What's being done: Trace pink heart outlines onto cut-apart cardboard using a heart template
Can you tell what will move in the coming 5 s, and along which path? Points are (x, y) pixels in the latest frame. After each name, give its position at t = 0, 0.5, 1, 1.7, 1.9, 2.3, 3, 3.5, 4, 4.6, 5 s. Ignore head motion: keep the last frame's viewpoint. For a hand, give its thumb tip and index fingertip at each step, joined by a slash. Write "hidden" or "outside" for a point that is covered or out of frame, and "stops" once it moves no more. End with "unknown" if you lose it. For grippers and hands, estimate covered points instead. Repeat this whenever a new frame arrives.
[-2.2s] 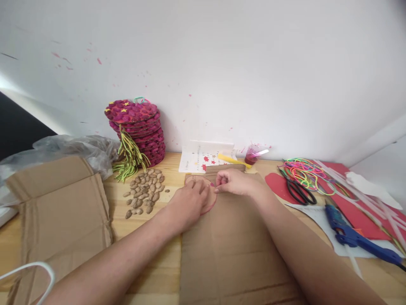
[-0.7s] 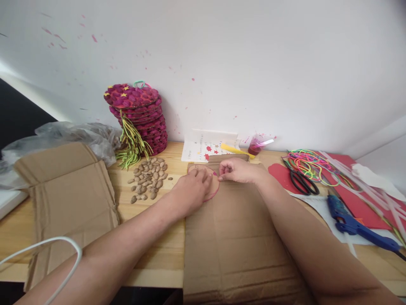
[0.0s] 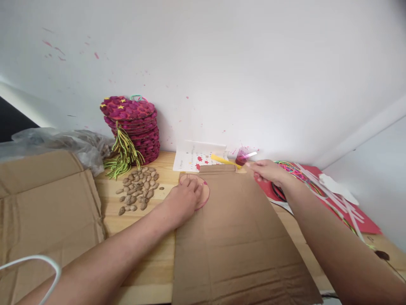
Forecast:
pink and white paint pen: (249, 155) (246, 151) (249, 148) (251, 147) (244, 138) (190, 160) (179, 175) (178, 177) (177, 174) (175, 169) (177, 164)
right hand: (242, 162)/(254, 171) (247, 148)/(248, 148) (252, 141)/(252, 142) (255, 140)/(256, 141) (250, 129)/(250, 131) (192, 150)/(194, 154) (178, 167)/(179, 171) (176, 171)/(178, 173) (174, 165)/(177, 169) (172, 159)/(177, 164) (174, 157)/(178, 160)

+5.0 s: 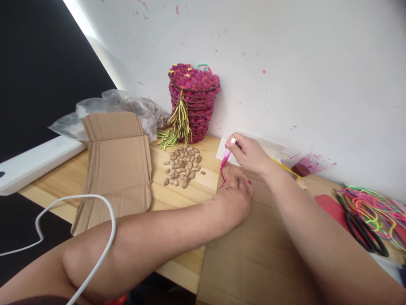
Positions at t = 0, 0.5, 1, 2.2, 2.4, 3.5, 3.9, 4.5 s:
pink and white paint pen: (227, 153) (230, 152) (227, 151) (235, 150) (237, 151) (253, 159) (259, 164) (265, 170)
right hand: (226, 144)/(228, 149) (230, 141)/(232, 146) (226, 141)/(227, 146) (236, 141)/(237, 146) (238, 142)/(239, 146) (256, 150)/(255, 154) (262, 156)/(261, 159) (269, 163)/(266, 167)

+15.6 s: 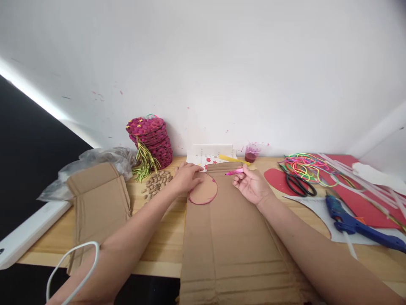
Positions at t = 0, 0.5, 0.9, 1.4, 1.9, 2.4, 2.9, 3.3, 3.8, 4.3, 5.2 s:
pink and white paint pen: (236, 171) (254, 163) (258, 163) (254, 167) (248, 173) (246, 172) (247, 171) (244, 173) (245, 172) (243, 173) (249, 169)
cardboard heart template: (203, 188) (218, 187) (240, 184) (244, 186) (238, 188) (234, 185) stops
left hand: (201, 179)/(203, 170) (215, 169)/(217, 168) (231, 164)/(232, 161) (244, 211)/(244, 202) (240, 210)/(243, 199) (233, 205)/(236, 197) stops
right hand: (242, 164)/(243, 170) (261, 154)/(259, 163) (267, 152)/(264, 161) (260, 155)/(263, 162) (252, 159)/(258, 169) (252, 158)/(256, 167) (253, 158)/(257, 166) (250, 160)/(254, 168) (250, 160)/(254, 168) (248, 160)/(250, 168) (255, 157)/(257, 165)

